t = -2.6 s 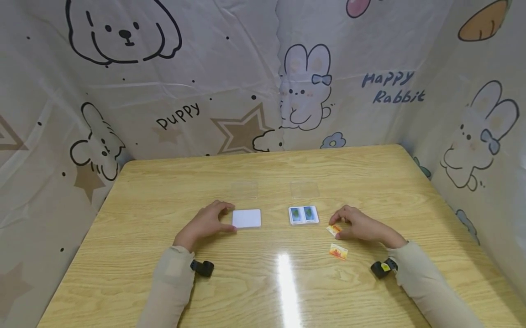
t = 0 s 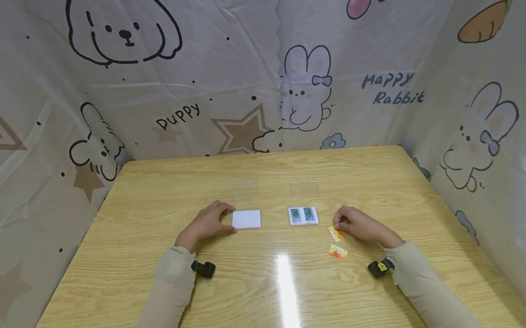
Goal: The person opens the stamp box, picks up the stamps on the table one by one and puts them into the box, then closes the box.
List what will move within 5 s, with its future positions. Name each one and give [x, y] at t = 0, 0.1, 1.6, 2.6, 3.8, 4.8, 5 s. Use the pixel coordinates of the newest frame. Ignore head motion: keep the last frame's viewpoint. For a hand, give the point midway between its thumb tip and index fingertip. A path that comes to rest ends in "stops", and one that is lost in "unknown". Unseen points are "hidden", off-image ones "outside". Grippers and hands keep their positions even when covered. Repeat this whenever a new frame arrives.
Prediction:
orange and yellow stamp: [336, 234] [336, 234] [282, 215] [244, 217] stops
right hand: [334, 223] [333, 222] [282, 210] [248, 212] stops

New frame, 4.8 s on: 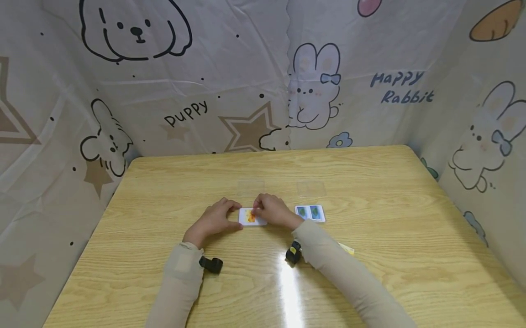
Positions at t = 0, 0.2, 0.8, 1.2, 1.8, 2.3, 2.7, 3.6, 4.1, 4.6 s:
right hand: [254, 209] [254, 210] [254, 209] [262, 204] [292, 205] [318, 218] [332, 234] [341, 243] stops

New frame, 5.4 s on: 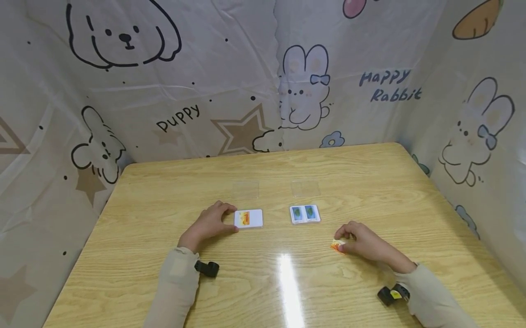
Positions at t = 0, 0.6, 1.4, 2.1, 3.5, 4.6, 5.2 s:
orange and yellow stamp: [338, 245] [338, 244] [323, 234] [299, 218] [257, 217] [255, 218] [253, 217]
right hand: [334, 241] [335, 240] [321, 230] [298, 215] [258, 215] [255, 215] [256, 209]

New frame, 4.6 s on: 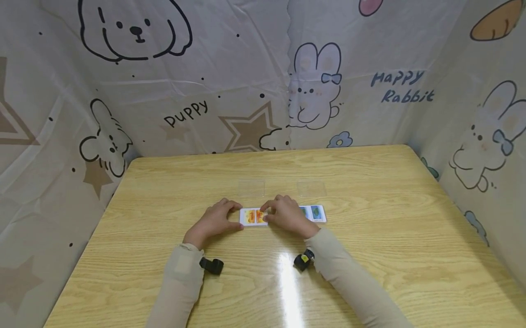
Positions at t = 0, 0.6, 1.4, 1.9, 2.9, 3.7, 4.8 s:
clear plastic box lid: [251, 188] [251, 188] [251, 188] [251, 188] [253, 197] [254, 215] [254, 215]
right hand: [261, 214] [262, 208] [259, 185] [258, 187] [262, 196] [260, 213] [261, 215]

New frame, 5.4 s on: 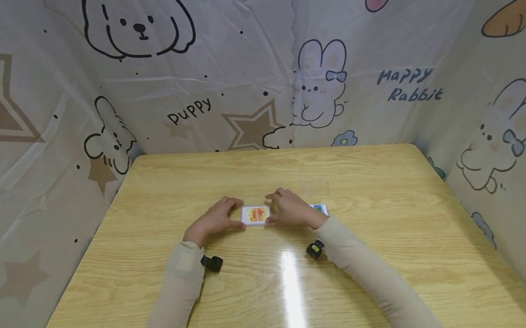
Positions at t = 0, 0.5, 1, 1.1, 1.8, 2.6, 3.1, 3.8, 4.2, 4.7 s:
clear plastic box lid: [315, 187] [315, 187] [315, 187] [315, 187] [314, 187] [317, 197] [314, 212] stops
left hand: [246, 212] [258, 208] [289, 206] [296, 208] [302, 213] stops
right hand: [265, 208] [289, 194] [316, 186] [318, 186] [317, 186] [320, 195] [318, 208] [315, 211] stops

